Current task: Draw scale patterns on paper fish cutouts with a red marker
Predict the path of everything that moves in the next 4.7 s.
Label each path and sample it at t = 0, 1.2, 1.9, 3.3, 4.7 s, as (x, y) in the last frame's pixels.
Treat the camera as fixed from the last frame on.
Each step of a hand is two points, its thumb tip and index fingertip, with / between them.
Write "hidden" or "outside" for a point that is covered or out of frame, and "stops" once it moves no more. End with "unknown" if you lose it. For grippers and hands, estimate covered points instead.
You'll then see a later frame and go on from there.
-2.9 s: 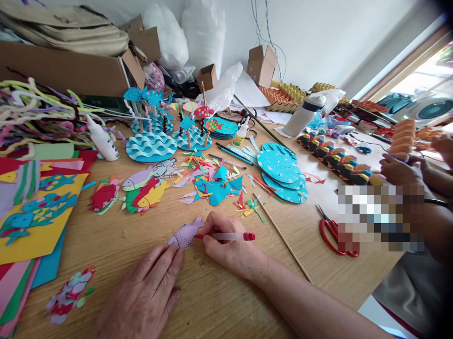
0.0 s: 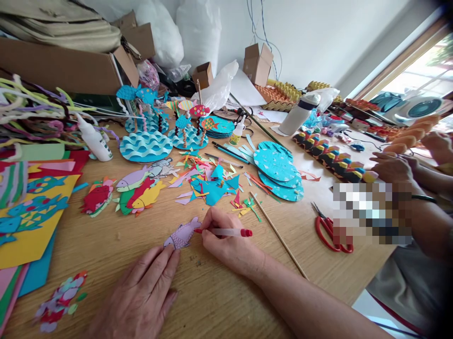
red marker with translucent barrel: (223, 232) (218, 243) (218, 243) (217, 244) (215, 245)
right hand: (207, 233)/(205, 234) (200, 245)/(196, 245) stops

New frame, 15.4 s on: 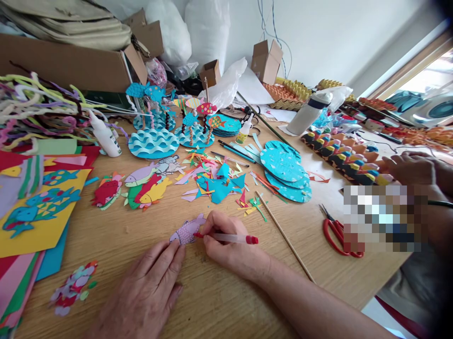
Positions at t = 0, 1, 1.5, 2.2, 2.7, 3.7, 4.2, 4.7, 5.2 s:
right hand: (209, 239)/(204, 239) (209, 235)/(206, 236) (205, 239)/(202, 238) (207, 237)/(203, 238) (204, 238)/(201, 238) (201, 236)/(198, 236) stops

